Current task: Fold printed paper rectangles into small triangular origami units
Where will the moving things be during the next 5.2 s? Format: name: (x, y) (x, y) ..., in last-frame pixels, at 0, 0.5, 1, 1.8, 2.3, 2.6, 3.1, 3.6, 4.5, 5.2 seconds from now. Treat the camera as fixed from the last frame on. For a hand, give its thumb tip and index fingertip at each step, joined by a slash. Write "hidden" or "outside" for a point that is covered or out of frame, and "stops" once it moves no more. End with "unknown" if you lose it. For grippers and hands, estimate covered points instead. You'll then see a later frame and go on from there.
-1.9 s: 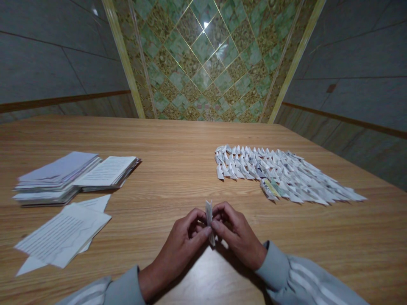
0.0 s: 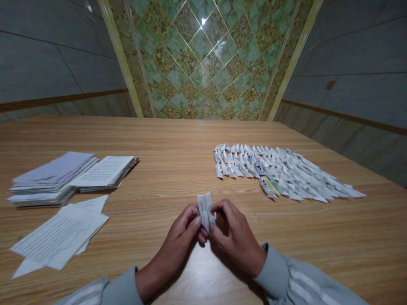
small folded printed paper: (205, 211) (209, 213) (210, 212) (206, 219) (204, 218) (200, 216) (201, 224) (206, 215) (198, 211) (197, 209)
left hand: (207, 217)/(208, 221) (209, 219)/(211, 223) (207, 219)/(205, 212) (203, 224)/(203, 220) (205, 222)/(204, 220) (203, 224)/(203, 221) (203, 228)/(205, 227) (207, 224)/(205, 223) (200, 217)/(196, 208) (202, 214)/(200, 200)
right hand: (214, 224)/(212, 216) (214, 218)/(213, 216) (213, 220)/(212, 205) (214, 224)/(214, 202) (212, 226)/(205, 216) (209, 223)/(208, 222) (210, 226)/(205, 218) (211, 224)/(209, 214) (205, 223)/(203, 219) (207, 221)/(202, 215)

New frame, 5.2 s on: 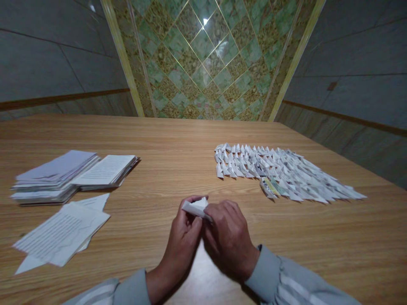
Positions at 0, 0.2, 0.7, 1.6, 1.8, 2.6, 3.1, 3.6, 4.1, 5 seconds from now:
small folded printed paper: (197, 208) (196, 205) (198, 206) (203, 212) (201, 217) (198, 220) (205, 228) (203, 229) (209, 220) (215, 212)
left hand: (202, 213)/(200, 200) (203, 211)/(199, 199) (203, 212)/(201, 199) (201, 213)/(199, 202) (202, 215)/(198, 203) (199, 218)/(197, 212) (209, 221)/(204, 215) (208, 219)/(208, 221) (202, 213)/(204, 205) (202, 208)/(204, 206)
right hand: (208, 220)/(203, 215) (206, 220)/(201, 218) (205, 218)/(203, 216) (213, 212)/(206, 211) (212, 214)/(205, 213) (214, 221)/(208, 220) (211, 214)/(211, 215) (211, 215)/(211, 216) (217, 207)/(217, 211) (219, 201)/(223, 208)

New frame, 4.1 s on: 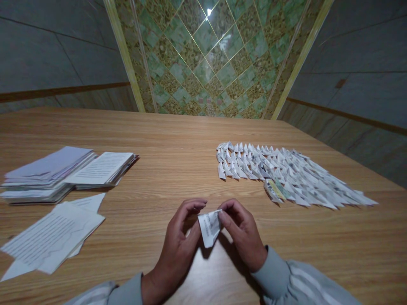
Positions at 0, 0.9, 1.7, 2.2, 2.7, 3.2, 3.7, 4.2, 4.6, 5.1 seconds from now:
small folded printed paper: (210, 227) (217, 218) (217, 221) (214, 212) (209, 209) (208, 208) (216, 220) (221, 227) stops
left hand: (203, 218)/(205, 210) (203, 213)/(205, 210) (215, 226)/(206, 225) (214, 224)/(204, 219) (209, 220)/(196, 216) (209, 220)/(193, 212) (202, 226)/(205, 225) (211, 220)/(214, 235) (211, 225)/(212, 235) (211, 227)/(211, 237)
right hand: (219, 213)/(219, 217) (221, 207)/(225, 214) (221, 209)/(220, 208) (211, 220)/(214, 211) (216, 215)/(220, 204) (216, 215)/(218, 202) (216, 220)/(213, 214) (216, 220)/(217, 225) (221, 212)/(216, 212) (219, 214)/(219, 218)

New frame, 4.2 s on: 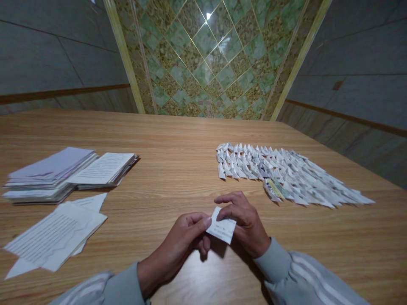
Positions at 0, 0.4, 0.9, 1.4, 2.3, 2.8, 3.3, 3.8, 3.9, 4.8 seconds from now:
small folded printed paper: (221, 225) (218, 223) (219, 224) (216, 222) (212, 238) (214, 228) (215, 228) (215, 225) (211, 224) (213, 232)
left hand: (212, 218)/(214, 233) (212, 223)/(212, 233) (212, 226)/(212, 235) (210, 220)/(211, 221) (213, 223)/(210, 232) (210, 222)/(210, 232) (209, 221)/(209, 230) (209, 222)/(208, 226) (207, 218)/(206, 223) (210, 223)/(210, 234)
right hand: (217, 219)/(217, 223) (221, 211)/(216, 210) (219, 212)/(219, 217) (219, 211)/(220, 215) (213, 221)/(217, 229) (215, 218)/(214, 216) (218, 215)/(219, 220) (218, 215)/(219, 221) (217, 217)/(218, 221) (215, 220)/(217, 227)

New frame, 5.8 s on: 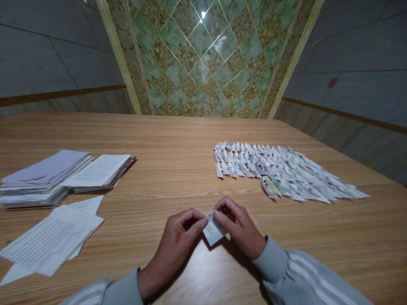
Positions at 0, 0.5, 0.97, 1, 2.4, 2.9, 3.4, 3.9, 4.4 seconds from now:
small folded printed paper: (214, 230) (215, 232) (213, 221) (214, 221) (209, 231) stops
left hand: (210, 221)/(209, 231) (208, 219)/(206, 228) (209, 219)/(210, 227) (209, 219)/(210, 227) (200, 227)/(201, 230) (201, 236)/(202, 242) (199, 227)/(201, 230) (197, 227)/(198, 230) (199, 228)/(203, 228)
right hand: (214, 215)/(217, 219) (214, 214)/(219, 223) (216, 210)/(219, 217) (215, 211)/(217, 216) (213, 237)/(212, 231) (216, 233)/(215, 233) (214, 227)/(218, 229) (213, 225)/(218, 226) (215, 227)/(220, 224)

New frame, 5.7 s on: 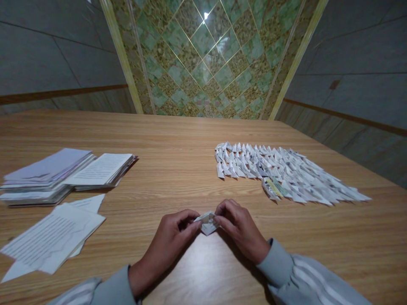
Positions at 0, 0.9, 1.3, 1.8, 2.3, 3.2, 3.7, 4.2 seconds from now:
small folded printed paper: (207, 223) (211, 224) (209, 233) (211, 231) (211, 231) (205, 226) (205, 232) (204, 230)
left hand: (202, 222)/(205, 227) (203, 224)/(201, 236) (206, 230)/(204, 235) (208, 230)/(204, 233) (209, 230)/(200, 233) (202, 225)/(201, 232) (197, 231)/(198, 239) (198, 238)/(195, 244)
right hand: (216, 217)/(217, 220) (212, 222)/(216, 227) (210, 227)/(215, 233) (215, 217)/(221, 227) (219, 210)/(221, 221) (213, 224)/(213, 229) (205, 233)/(212, 239) (207, 238)/(208, 237)

